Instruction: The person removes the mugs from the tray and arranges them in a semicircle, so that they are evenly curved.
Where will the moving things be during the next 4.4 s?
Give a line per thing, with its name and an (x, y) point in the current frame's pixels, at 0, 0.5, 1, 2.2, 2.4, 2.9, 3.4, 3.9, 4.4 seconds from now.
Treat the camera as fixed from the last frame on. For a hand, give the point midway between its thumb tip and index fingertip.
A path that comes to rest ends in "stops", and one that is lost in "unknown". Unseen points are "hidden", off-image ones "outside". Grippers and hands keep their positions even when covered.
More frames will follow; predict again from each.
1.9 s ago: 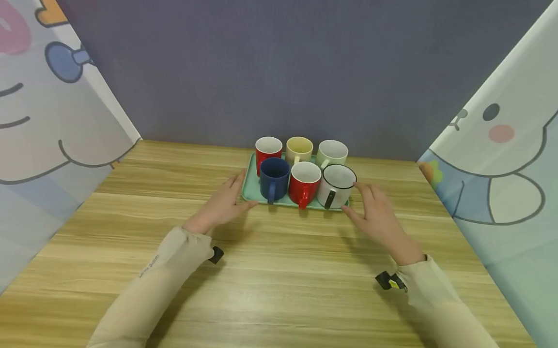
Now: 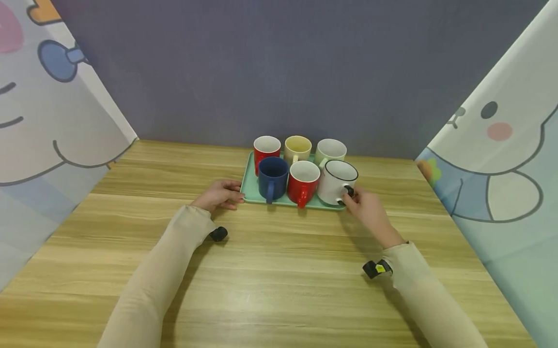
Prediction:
white mug with black rim and handle: (337, 183) (341, 183) (353, 179) (373, 199) (373, 201) stops
right hand: (350, 200) (356, 200) (369, 198) (393, 223) (395, 227) (396, 227) (396, 227) (400, 212) (386, 197)

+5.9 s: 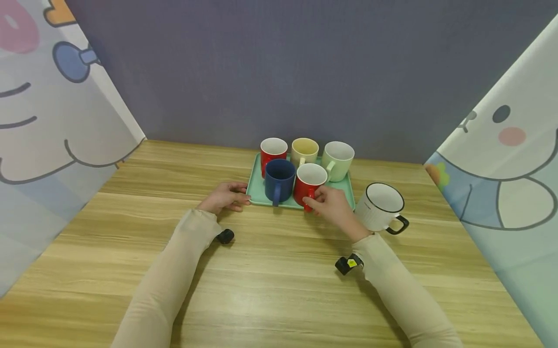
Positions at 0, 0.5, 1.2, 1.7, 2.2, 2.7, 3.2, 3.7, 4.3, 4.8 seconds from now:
red mug with white interior: (310, 185) (311, 185) (316, 184) (330, 173) (345, 163) (364, 155) (383, 152) (394, 156) (397, 171) (394, 183)
right hand: (309, 203) (318, 202) (335, 199) (350, 189) (369, 180) (389, 172) (406, 167) (419, 171) (420, 185) (417, 201)

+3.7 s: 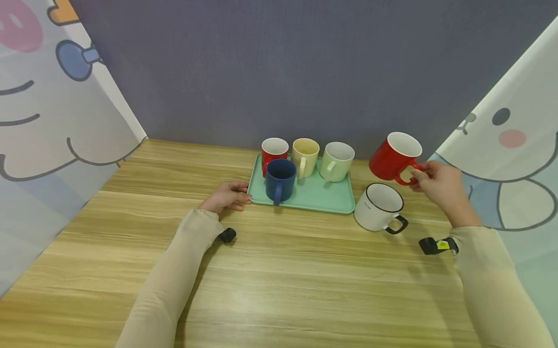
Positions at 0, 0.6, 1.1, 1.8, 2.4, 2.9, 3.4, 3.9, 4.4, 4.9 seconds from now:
red mug with white interior: (395, 157) (397, 172) (394, 183) stops
right hand: (419, 172) (420, 186) (417, 201) (411, 205) (413, 203) (427, 190) (409, 180) (356, 184) (315, 194) (288, 200)

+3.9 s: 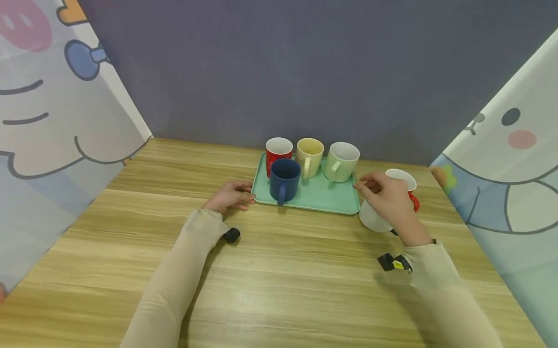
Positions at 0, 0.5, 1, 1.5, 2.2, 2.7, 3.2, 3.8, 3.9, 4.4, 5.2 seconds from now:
dark blue mug: (284, 181) (284, 181) (284, 181) (285, 180) (287, 179) (292, 179) (295, 180) (309, 174) (313, 172) (329, 164) (373, 152)
right hand: (361, 184) (319, 194) (292, 200) (279, 202) (291, 199) (305, 193) (310, 194) (328, 187) (332, 186) (351, 180) (400, 167)

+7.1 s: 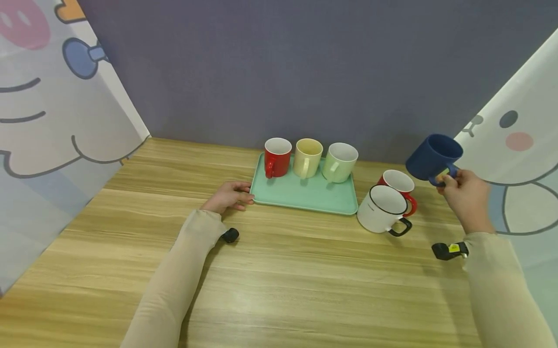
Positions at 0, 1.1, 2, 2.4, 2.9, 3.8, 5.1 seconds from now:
dark blue mug: (433, 158) (423, 184) stops
right hand: (455, 177) (442, 205) (440, 207) (450, 200) (427, 173) (336, 167) (341, 169)

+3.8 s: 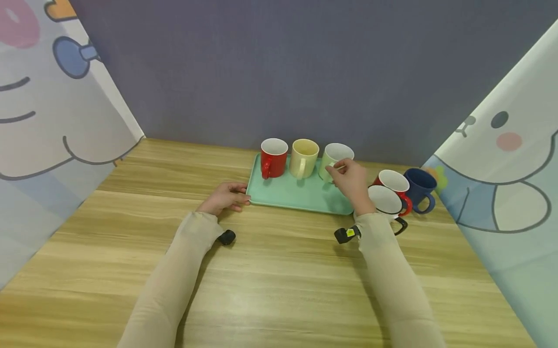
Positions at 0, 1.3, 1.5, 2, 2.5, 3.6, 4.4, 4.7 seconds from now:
pale green mug: (336, 160) (339, 162) (340, 160) (336, 155) (345, 147) (404, 147) (463, 166) (473, 176)
right hand: (332, 167) (338, 169) (344, 168) (351, 162) (367, 155) (436, 160) (499, 186) (511, 197)

